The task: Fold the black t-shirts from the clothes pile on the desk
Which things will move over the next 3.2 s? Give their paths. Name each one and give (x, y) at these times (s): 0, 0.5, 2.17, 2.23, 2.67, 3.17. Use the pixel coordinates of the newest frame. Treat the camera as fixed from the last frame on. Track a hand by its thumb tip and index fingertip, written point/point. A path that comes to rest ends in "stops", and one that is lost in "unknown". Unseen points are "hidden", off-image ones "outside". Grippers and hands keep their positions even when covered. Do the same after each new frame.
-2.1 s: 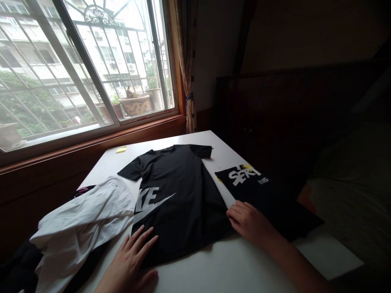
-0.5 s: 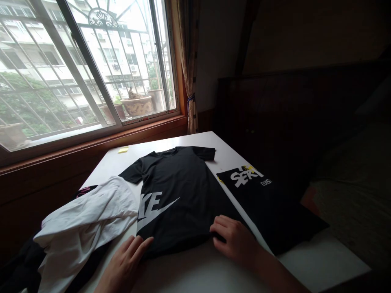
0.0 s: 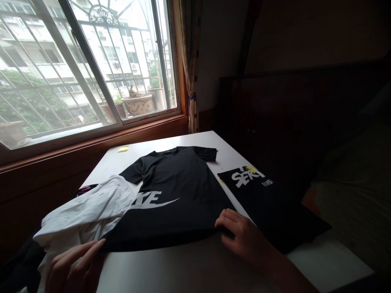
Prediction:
black Nike t-shirt: (176, 195) (180, 208) (185, 213) stops
right hand: (229, 233)/(218, 230) (246, 252)/(235, 254) (228, 181)/(225, 181) (227, 178)/(225, 176) (213, 165)/(214, 165) (215, 169)/(215, 165)

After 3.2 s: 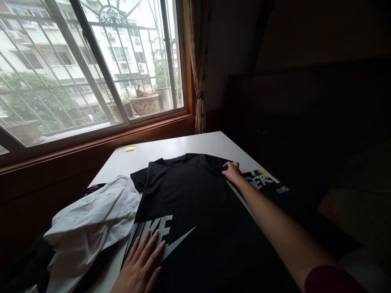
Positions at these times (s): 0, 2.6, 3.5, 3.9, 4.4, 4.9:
black Nike t-shirt: (193, 218) hidden (195, 257) (195, 258) (193, 252) (192, 248)
white garment: (95, 221) (92, 204) stops
left hand: (156, 264)/(165, 243) (126, 204)/(126, 193) (110, 228)/(114, 213) (109, 230)/(114, 218) (170, 211)/(167, 196) (165, 206)/(164, 192)

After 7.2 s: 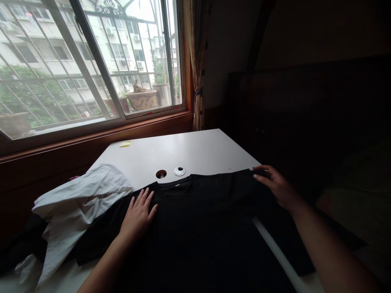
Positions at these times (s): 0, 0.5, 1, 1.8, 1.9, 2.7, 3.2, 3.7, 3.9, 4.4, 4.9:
black Nike t-shirt: (189, 243) (190, 243) (190, 241) (190, 242) (190, 242) (189, 244) (189, 246) (188, 248) stops
right hand: (255, 176)/(255, 169) (241, 182)/(240, 172) (233, 186)/(225, 184) (232, 197)/(226, 195) (227, 195)/(220, 192) (213, 202)/(205, 189) (227, 188)/(218, 180) (249, 222)/(243, 220) (254, 228)/(252, 230) (215, 207)/(212, 191) (209, 204)/(213, 186)

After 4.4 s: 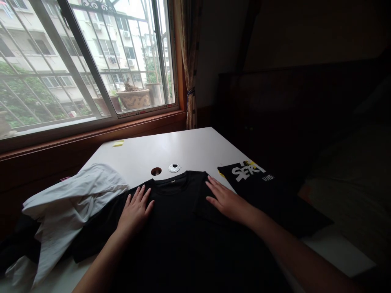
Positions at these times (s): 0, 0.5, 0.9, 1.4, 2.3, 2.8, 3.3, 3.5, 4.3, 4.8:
left hand: (152, 202)/(150, 189) (155, 202)/(152, 188) (157, 202)/(153, 188) (159, 207)/(157, 191) (161, 206)/(159, 190) (150, 207)/(150, 192) (107, 213)/(112, 197) (104, 206)/(108, 192) (107, 206)/(98, 189) (104, 202)/(100, 185)
right hand: (208, 198)/(205, 184) (203, 196)/(206, 180) (193, 198)/(197, 182) (196, 199)/(199, 183) (184, 191)/(186, 176) (190, 189)/(192, 175) unknown

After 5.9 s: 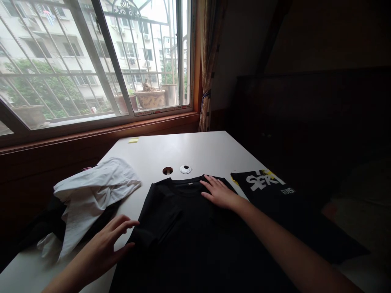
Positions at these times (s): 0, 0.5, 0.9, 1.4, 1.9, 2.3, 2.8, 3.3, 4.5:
left hand: (132, 241)/(140, 224) (128, 239)/(137, 230) (120, 245)/(135, 237) (126, 244)/(138, 232) (125, 241)/(133, 230) (121, 245)/(131, 242) (125, 249)/(130, 249) (127, 249)/(132, 247) (132, 265)/(148, 247)
right hand: (203, 193)/(201, 181) (153, 190)/(154, 182) (148, 186)/(146, 182) (142, 194)/(140, 186) (149, 188)/(146, 178) (153, 189)/(150, 183) (149, 189)/(145, 184) (152, 188)/(148, 185) (153, 192)/(149, 181)

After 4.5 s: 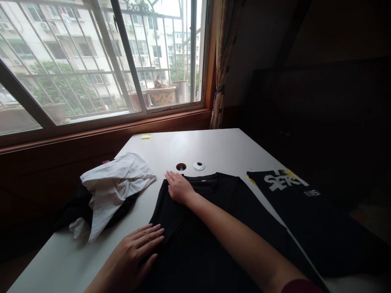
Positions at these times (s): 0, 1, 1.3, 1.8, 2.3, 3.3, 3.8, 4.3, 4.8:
black Nike t-shirt: (206, 240) (207, 239) (206, 240) (208, 242) (210, 241) (205, 223) (204, 218) (205, 221) (206, 225)
left hand: (153, 253)/(168, 238) (153, 249)/(164, 244) (152, 247)/(163, 242) (159, 229)/(167, 211) (181, 198)/(175, 184) (176, 183)/(170, 173) (176, 180)/(170, 170) unknown
right hand: (168, 187)/(164, 176) (169, 188)/(164, 180) (175, 186)/(169, 178) (237, 197)/(232, 185) (234, 198)/(234, 183) (221, 179)/(222, 168) (219, 176)/(221, 166) unknown

